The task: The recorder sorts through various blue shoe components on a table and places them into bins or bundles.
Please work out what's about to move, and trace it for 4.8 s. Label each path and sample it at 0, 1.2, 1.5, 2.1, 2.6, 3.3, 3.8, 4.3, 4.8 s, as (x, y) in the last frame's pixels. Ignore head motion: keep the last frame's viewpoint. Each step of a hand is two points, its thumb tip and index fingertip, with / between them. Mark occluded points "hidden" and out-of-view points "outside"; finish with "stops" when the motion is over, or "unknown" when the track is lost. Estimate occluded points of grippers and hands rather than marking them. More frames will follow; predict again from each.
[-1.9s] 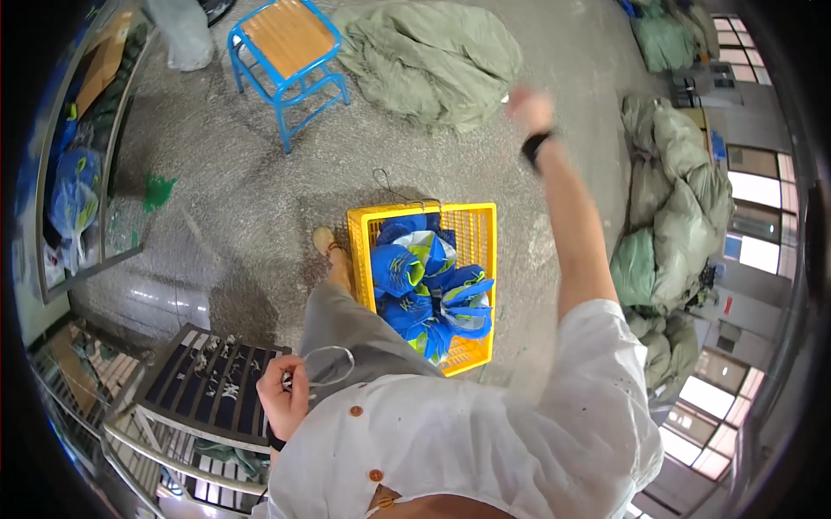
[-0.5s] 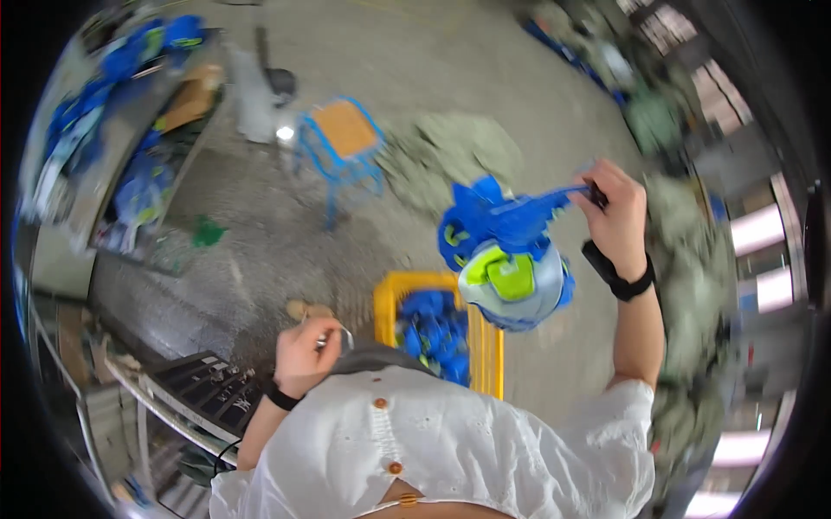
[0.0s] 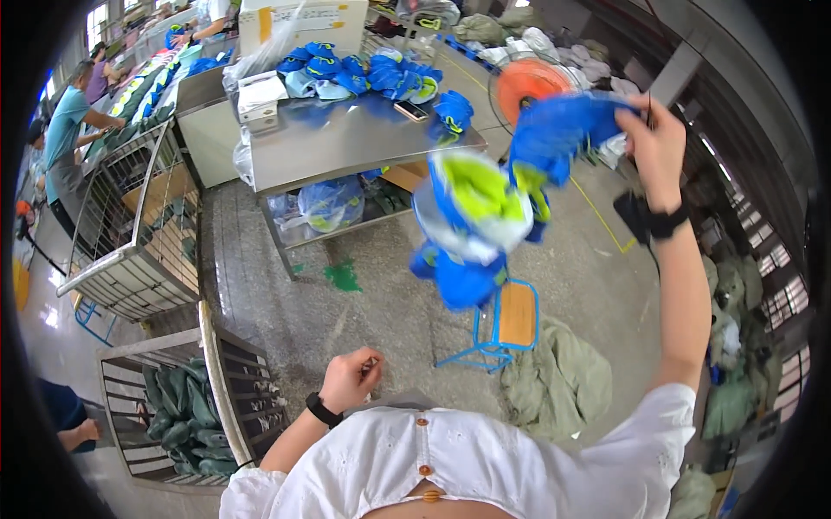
strung bundle of blue shoe uppers: (493, 201) (321, 150) (312, 144) (309, 141) (304, 139) (303, 147) stops
loose stack of blue shoe uppers: hidden (347, 132) (340, 117) (340, 108) (344, 112) (356, 115) stops
white string with paper tag: hidden hidden hidden hidden hidden (281, 159) (296, 153) (300, 158) (303, 158)
small black thread snips: hidden hidden hidden hidden hidden (317, 133) (305, 152) stops
left hand: (378, 368)/(378, 363) (343, 247)/(341, 251) (337, 282)/(334, 284) (412, 401)/(414, 403) (329, 322)/(320, 324) (286, 160)/(284, 159) (298, 154)/(297, 161) (300, 158)/(299, 164) (303, 160)/(302, 164)
right hand: (622, 117)/(623, 110) (400, 73)/(400, 67) (343, 119)/(336, 113) (339, 146)/(329, 138) (296, 145)/(296, 144) (321, 134)/(317, 134) (308, 152)/(314, 151) (313, 156)/(318, 158) (311, 158)/(318, 159)

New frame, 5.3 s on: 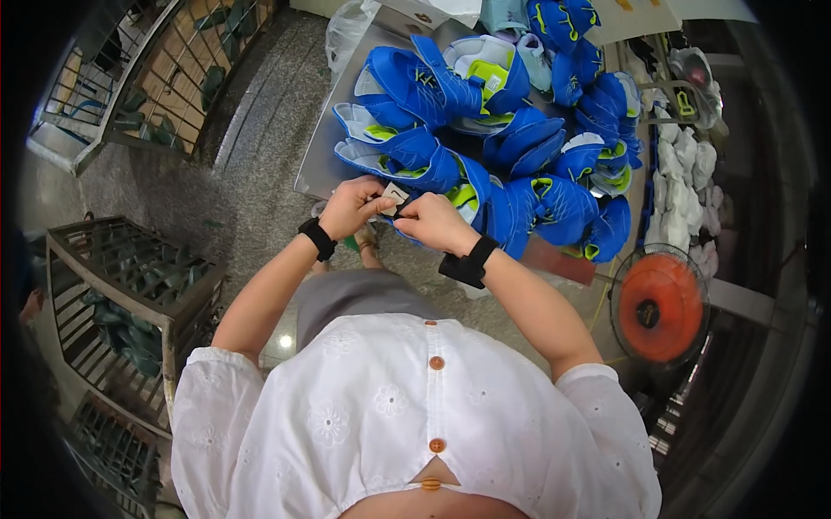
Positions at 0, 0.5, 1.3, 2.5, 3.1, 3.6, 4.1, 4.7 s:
white string with paper tag: (393, 197) (394, 200) (405, 180) (526, 320) (472, 360) (403, 415) (358, 438) (364, 458)
small black thread snips: (400, 213) (399, 215) (383, 218) (535, 324) (502, 361) hidden hidden (353, 443)
left hand: (391, 202)/(383, 199) (392, 205)/(386, 201) (403, 198)/(396, 191) (527, 316)/(529, 283) (456, 354)/(452, 347) (402, 416)/(396, 416) (352, 444)/(351, 448) (368, 463)/(365, 468)
right hand: (399, 224)/(410, 227) (398, 227)/(409, 224) (379, 228)/(384, 220) (529, 331)/(525, 326) (497, 369)/(498, 362) (405, 413)/(403, 412) (379, 436)/(375, 431) (353, 448)/(351, 446)

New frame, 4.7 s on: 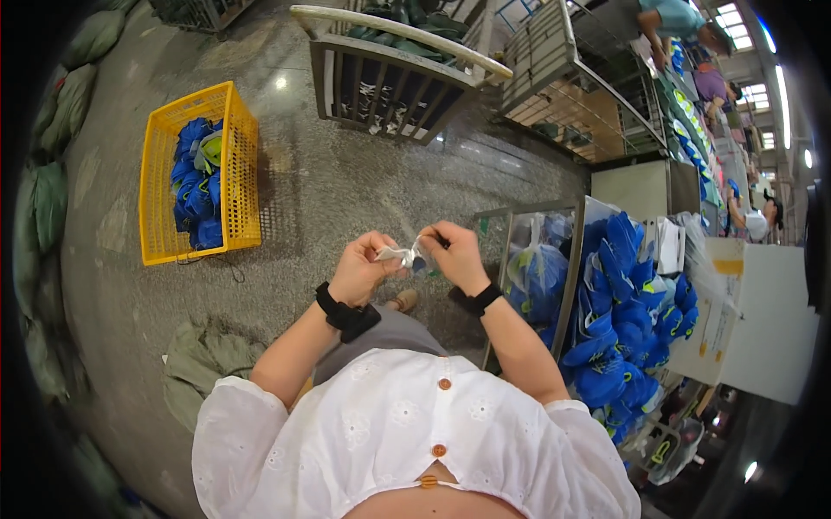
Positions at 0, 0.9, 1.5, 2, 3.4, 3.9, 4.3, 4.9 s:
strung bundle of blue shoe uppers: (610, 292) (610, 292) (610, 292) (610, 292) (610, 292) (615, 280) (613, 265) (620, 273)
loose stack of blue shoe uppers: (634, 324) (634, 324) (634, 324) (634, 324) (634, 324) (626, 340) (610, 337) (621, 329)
white string with paper tag: (404, 256) (416, 270) (475, 384) (424, 419) hidden hidden hidden hidden
small black thread snips: (440, 239) hidden hidden hidden (442, 427) hidden hidden hidden
left hand: (400, 260)/(387, 256) (416, 276)/(404, 267) (479, 375)/(488, 379) (423, 424)/(432, 431) (483, 363)/(499, 361) (576, 348)/(587, 306) (575, 285)/(604, 275) (577, 291)/(600, 297)
right hand: (425, 240)/(426, 237) (434, 265)/(427, 268) (480, 382)/(476, 380) (427, 422)/(422, 420) (445, 421)/(439, 418) (592, 372)/(617, 383) (577, 403)/(591, 397) (656, 281)/(654, 275)

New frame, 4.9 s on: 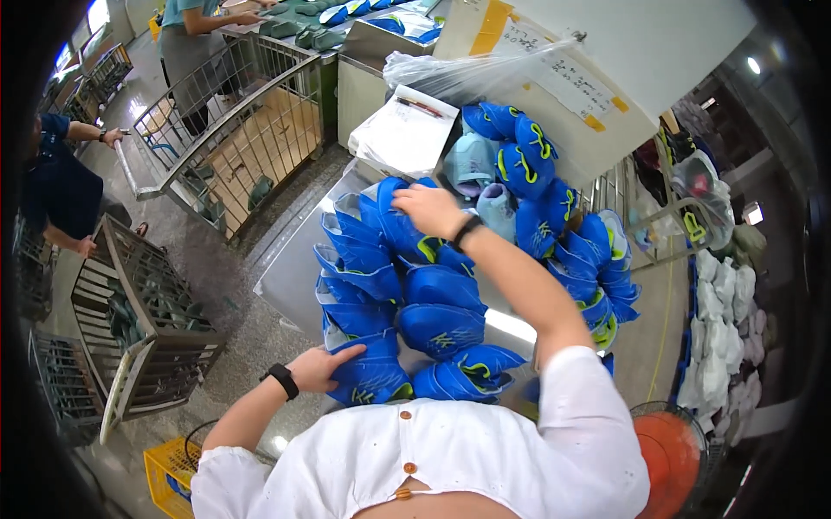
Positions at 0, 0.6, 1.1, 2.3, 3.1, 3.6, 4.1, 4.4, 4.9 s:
strung bundle of blue shoe uppers: (361, 279) (367, 256) (384, 272) (382, 290) (387, 282) (389, 278) (389, 270) (386, 281) (388, 282)
loose stack of blue shoe uppers: (441, 309) (465, 321) (491, 349) (484, 341) (486, 330) (485, 328) (498, 320) (508, 316) (508, 316)
small black thread snips: hidden hidden (554, 310) (508, 233) hidden hidden hidden (474, 223) (481, 214)
left hand: (333, 384)/(363, 346) (331, 270)/(353, 241) (417, 245)/(436, 225) (463, 248)/(461, 246) (476, 244)/(473, 241) (479, 243)/(475, 239) (461, 216)/(456, 218) (450, 217)/(446, 216) (432, 246)/(434, 231)
right hand: (408, 210)/(400, 207) (458, 249)/(461, 247) (549, 310)/(553, 313) (502, 241)/(508, 235) (497, 265)/(502, 267) (494, 261)/(502, 265) (502, 238)/(512, 232) (458, 215)/(455, 219) (463, 209)/(461, 214)

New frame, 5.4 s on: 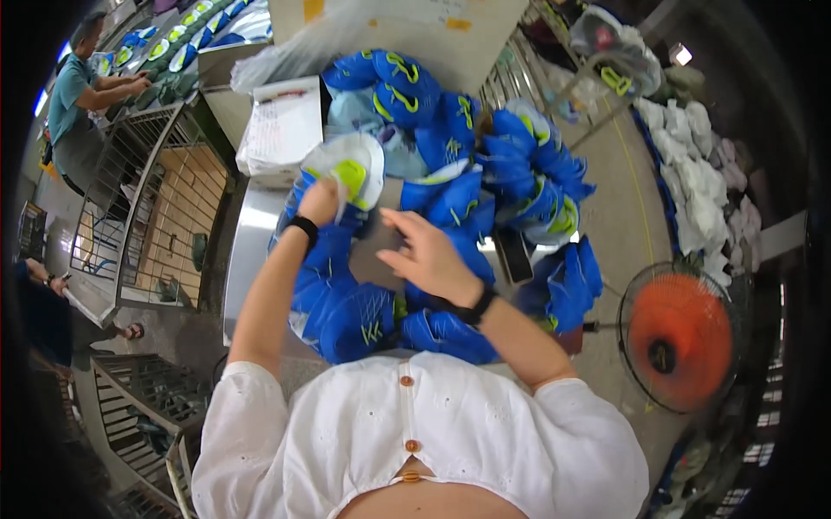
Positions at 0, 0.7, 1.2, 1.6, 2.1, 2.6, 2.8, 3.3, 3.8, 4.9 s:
strung bundle of blue shoe uppers: (322, 266) (332, 244) (324, 240) (329, 230) stops
loose stack of blue shoe uppers: (452, 259) (456, 271) (463, 273) (462, 267) (448, 275) (450, 265) (472, 262) (300, 213) (166, 208) (268, 1)
left hand: (347, 191)/(342, 188) (399, 351)/(403, 315) (374, 336)/(372, 332) (338, 247)/(333, 241) (462, 209)/(441, 183) (457, 225)/(437, 220) (467, 217)/(456, 206) (151, 240)/(158, 174) (114, 211)/(119, 187) outside
right hand: (396, 257)/(396, 222) (469, 351)/(486, 326) (497, 336)/(503, 313) (491, 336)/(532, 325) (481, 335)/(499, 317) (468, 319)/(473, 303) (477, 322)/(495, 301) (335, 350)/(360, 294) (173, 285)/(195, 211) (253, 2)/outside

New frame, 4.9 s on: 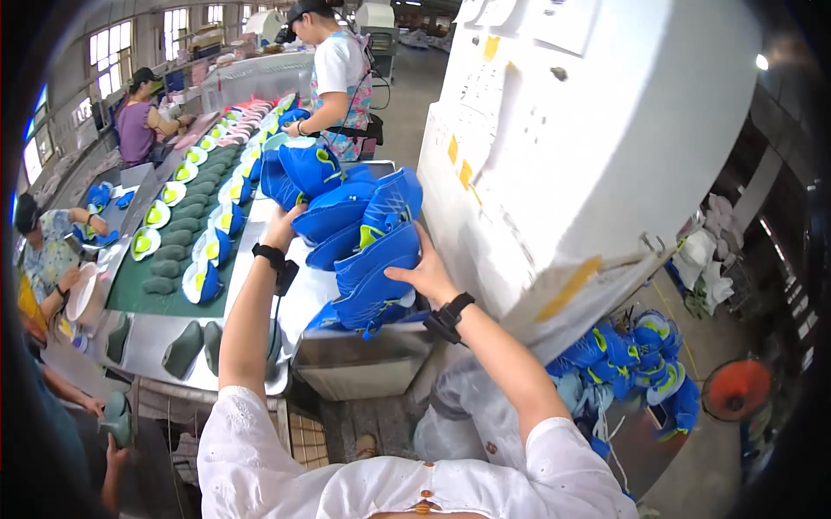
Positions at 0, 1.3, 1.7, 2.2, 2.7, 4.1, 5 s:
strung bundle of blue shoe uppers: (578, 402) (589, 495) (564, 489) (589, 490) outside hidden hidden
loose stack of blue shoe uppers: (348, 231) (374, 266) (374, 266) (374, 266) (374, 266) hidden hidden
left hand: (304, 205)/(302, 198) (599, 432)/(610, 427) (582, 423)/(580, 416) (592, 457)/(586, 460) outside unknown
right hand: (388, 273)/(418, 222) (615, 514)/(614, 509) (613, 478)/(610, 478) (630, 508)/(630, 508) (697, 490)/(691, 496) unknown

